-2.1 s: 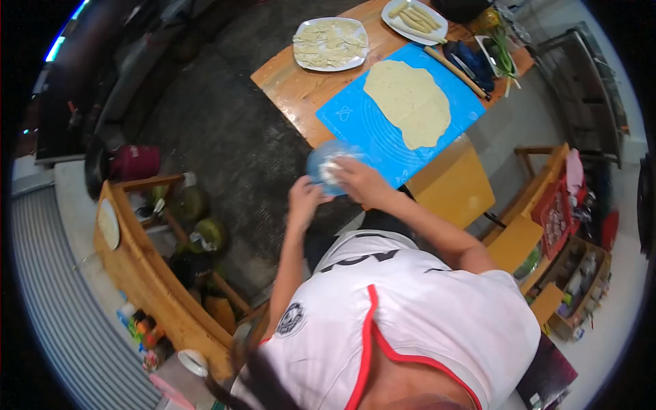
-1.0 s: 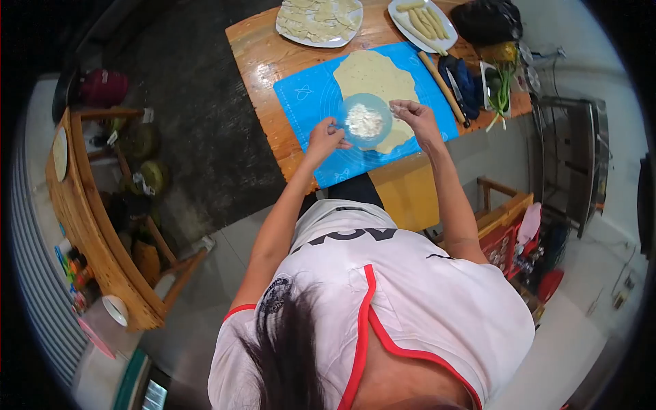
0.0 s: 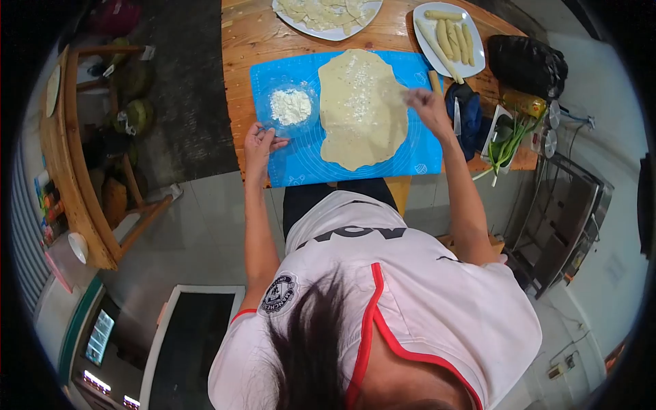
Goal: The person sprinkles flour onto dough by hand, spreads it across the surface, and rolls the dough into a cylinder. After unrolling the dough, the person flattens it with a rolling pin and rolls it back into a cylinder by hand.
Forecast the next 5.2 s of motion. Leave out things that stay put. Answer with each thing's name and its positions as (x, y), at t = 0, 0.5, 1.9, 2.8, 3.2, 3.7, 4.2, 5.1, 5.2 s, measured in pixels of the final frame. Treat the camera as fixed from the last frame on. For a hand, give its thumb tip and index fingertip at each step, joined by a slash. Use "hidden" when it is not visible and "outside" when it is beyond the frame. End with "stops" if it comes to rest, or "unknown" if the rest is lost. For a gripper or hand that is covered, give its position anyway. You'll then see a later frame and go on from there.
small clear bowl of flour: (290, 109) (297, 93) (295, 121) (294, 122) (293, 121) (278, 128) (274, 76) stops
left hand: (273, 127)/(270, 125) (278, 112)/(275, 110) (280, 138)/(277, 136) (279, 139)/(277, 135) (278, 139)/(275, 136) (267, 145)/(265, 142) (260, 93)/(257, 91) (318, 156)/(321, 149) (315, 155)/(319, 149)
right hand: (411, 92)/(406, 88) (382, 144)/(374, 138) (352, 96)/(349, 75) (325, 122)/(314, 96) (357, 154)/(357, 125) (332, 188)/(315, 163) (331, 108)/(328, 76) (352, 194)/(342, 167) (351, 196)/(339, 168)

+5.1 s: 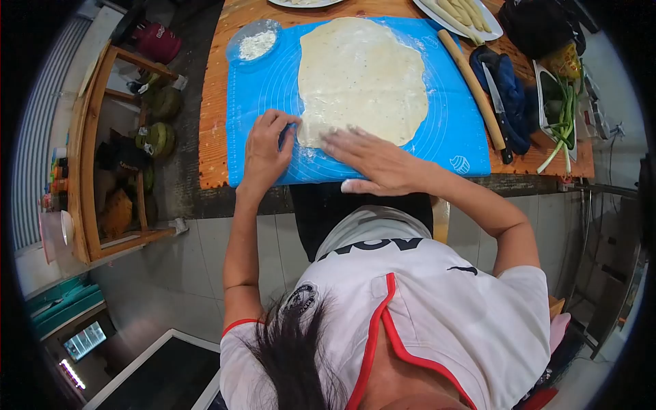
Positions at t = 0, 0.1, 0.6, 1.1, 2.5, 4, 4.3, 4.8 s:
large piece of pale dough: (362, 86) (362, 86) (362, 86) (362, 86) (359, 100) stops
left hand: (289, 128)/(295, 118) (286, 127)/(292, 118) (318, 160)/(316, 138) (342, 167)/(347, 154) (331, 21)/(333, 18) (337, 20)/(337, 17) (337, 22)/(338, 19) (340, 17)/(339, 15)
right hand: (342, 194)/(326, 146) (339, 194)/(321, 146) (348, 176)/(330, 111) (355, 165)/(347, 102) (357, 20)/(355, 14) (348, 22)/(347, 19) stops

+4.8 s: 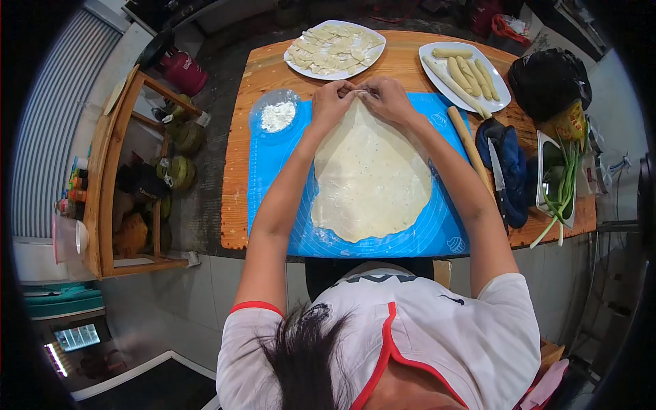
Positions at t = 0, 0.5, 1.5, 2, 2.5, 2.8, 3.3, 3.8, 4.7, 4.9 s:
left hand: (356, 94)/(355, 90) (351, 96)/(349, 93) (354, 99)/(353, 94) (356, 102)/(354, 96) (355, 99)/(354, 95) (353, 101)/(354, 97) (349, 106)/(357, 97) (353, 108)/(355, 100) (355, 103)/(354, 99) (355, 103)/(354, 98)

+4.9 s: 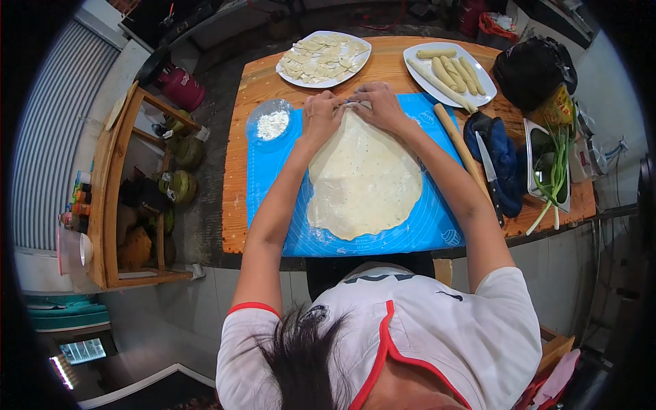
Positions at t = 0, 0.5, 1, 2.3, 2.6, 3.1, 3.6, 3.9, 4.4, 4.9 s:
left hand: (344, 108)/(343, 103) (342, 108)/(343, 104) (338, 109)/(343, 99) (342, 112)/(342, 94) (342, 125)/(343, 107) (345, 110)/(343, 93) (344, 135)/(339, 115) (343, 151)/(341, 128) (346, 111)/(343, 97) (336, 142)/(335, 123)
right hand: (356, 105)/(352, 100) (354, 106)/(352, 103) (354, 115)/(352, 102) (349, 114)/(348, 93) (354, 127)/(351, 106) (347, 112)/(349, 91) (353, 136)/(355, 110) (358, 147)/(360, 118) (347, 110)/(350, 91) (366, 141)/(370, 116)

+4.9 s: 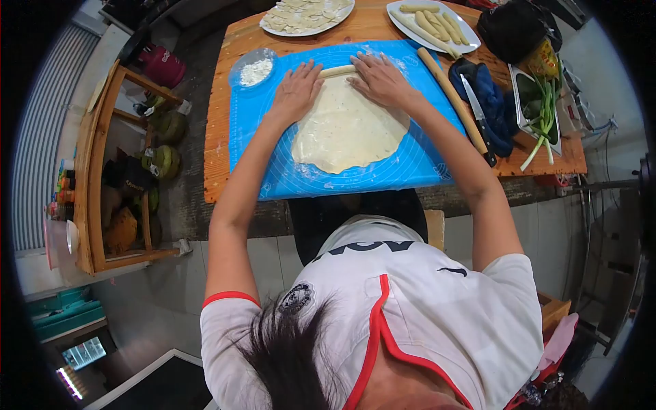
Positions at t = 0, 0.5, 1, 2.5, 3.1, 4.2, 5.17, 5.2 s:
large piece of pale dough: (347, 115) (345, 118) (348, 118) (350, 125) (353, 125) (350, 116) (353, 128) (353, 129)
left hand: (320, 82)/(319, 66) (309, 83)/(308, 66) (334, 71)/(331, 56) (338, 101)/(336, 81) (345, 113)/(337, 82) (336, 87)/(335, 78) (339, 135)/(345, 108) (339, 138)/(346, 111)
right hand: (351, 81)/(354, 59) (355, 82)/(360, 61) (350, 78)/(347, 60) (339, 101)/(341, 79) (388, 114)/(385, 66) (359, 77)/(357, 59) (359, 122)/(358, 97) (360, 125)/(358, 99)

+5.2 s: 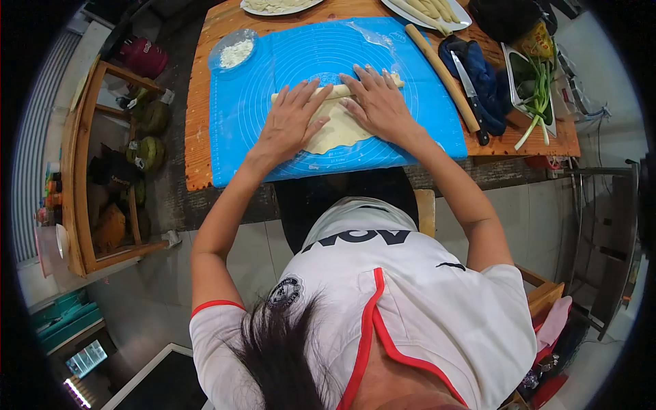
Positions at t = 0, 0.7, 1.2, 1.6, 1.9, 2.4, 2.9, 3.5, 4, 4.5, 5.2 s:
large piece of pale dough: (337, 107) (334, 109) (337, 117) (336, 132) (337, 127) (333, 142) (336, 148) (335, 156) (335, 163) (342, 149) (340, 91)
left hand: (323, 116)/(329, 88) (327, 64)/(328, 47) (327, 113)/(332, 89) (322, 147)/(329, 121) (324, 134)/(326, 109) (322, 167)/(323, 137) (318, 160)/(319, 134) (309, 165)/(313, 138) (300, 174)/(308, 152) (303, 162)/(317, 137) (312, 92)/(309, 86)
right hand: (345, 102)/(343, 75) (339, 77)/(335, 57) (342, 113)/(341, 86) (351, 150)/(348, 117) (353, 129)/(349, 103) (368, 166)/(356, 141) (366, 157)/(357, 135) (369, 165)/(361, 140) (374, 168)/(364, 152) (380, 156)/(363, 137) (366, 103)/(363, 75)

